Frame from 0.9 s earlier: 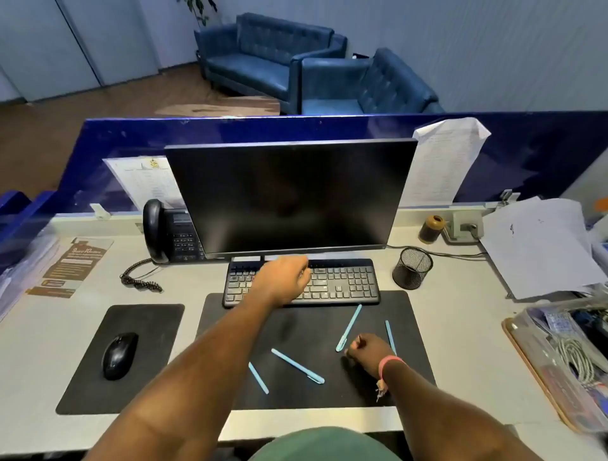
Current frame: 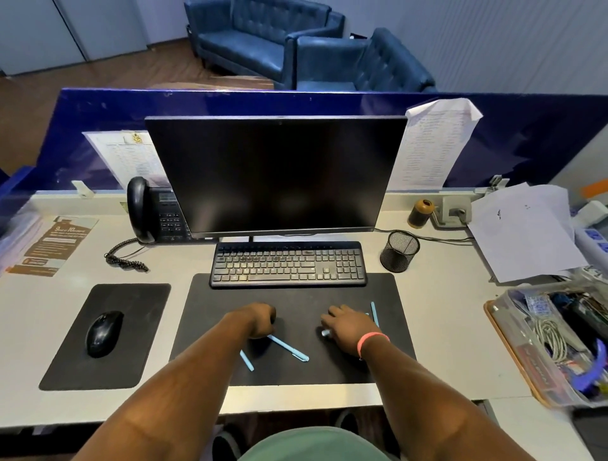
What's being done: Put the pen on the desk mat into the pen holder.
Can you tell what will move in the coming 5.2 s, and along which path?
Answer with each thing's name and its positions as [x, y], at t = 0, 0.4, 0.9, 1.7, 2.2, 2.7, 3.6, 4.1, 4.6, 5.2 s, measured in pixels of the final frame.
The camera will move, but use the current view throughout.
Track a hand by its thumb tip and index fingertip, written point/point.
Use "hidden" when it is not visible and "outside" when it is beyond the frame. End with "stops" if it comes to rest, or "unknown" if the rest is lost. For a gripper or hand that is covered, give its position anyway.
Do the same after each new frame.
light blue pen: [329, 332] [367, 265] [421, 235] [402, 245] [396, 243] stops
light blue pen: [374, 315] [374, 315] [374, 315] [374, 315] [374, 315] [378, 302] [422, 235] [398, 239] [390, 237] [390, 237]
left hand: [272, 329]/[270, 324] [276, 324]/[274, 316] [280, 317]/[274, 311] [275, 312]/[272, 307] [296, 303]/[297, 305] [297, 300]/[301, 299] [296, 298]/[301, 294] [294, 300]/[300, 298] [288, 295]/[292, 296] [264, 298]/[270, 295]
right hand: [333, 330]/[327, 321] [372, 251]/[377, 251] [438, 234]/[452, 231] [417, 248]/[418, 251] [378, 300]/[390, 309] [383, 312]/[386, 317] [444, 240]/[436, 245] [407, 249]/[403, 249] [374, 278]/[376, 277] [295, 360]/[303, 350]

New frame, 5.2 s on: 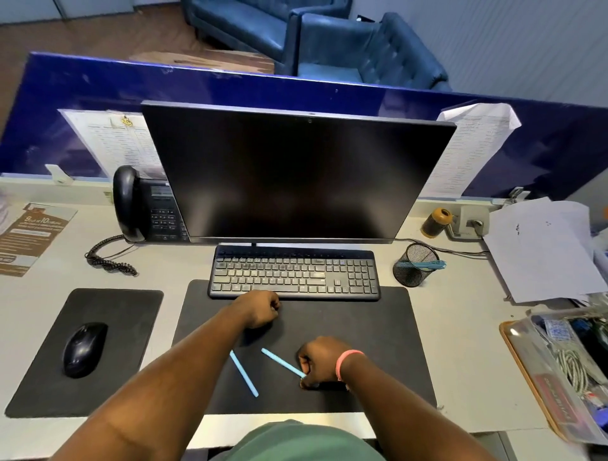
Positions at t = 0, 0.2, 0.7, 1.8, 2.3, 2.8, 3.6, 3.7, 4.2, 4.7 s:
light blue pen: [288, 366] [302, 361] [435, 264] [431, 268] stops
light blue pen: [242, 373] [242, 373] [242, 373] [242, 373] [242, 373] [273, 342] [391, 299] [409, 297] [426, 269] [430, 268]
left hand: [272, 313]/[277, 309] [273, 313]/[278, 307] [280, 316]/[280, 311] [272, 311]/[274, 311] [215, 310]/[213, 317] [236, 303]/[238, 306] [278, 300]/[278, 305] [285, 307]/[286, 311] stops
right hand: [305, 386]/[313, 374] [320, 377]/[326, 365] [454, 275]/[449, 278] [389, 289]/[393, 289] [250, 380]/[239, 369] [284, 357]/[278, 343] [388, 291]/[382, 299] [408, 283]/[399, 284] [438, 264]/[436, 264] [437, 263]/[447, 260]

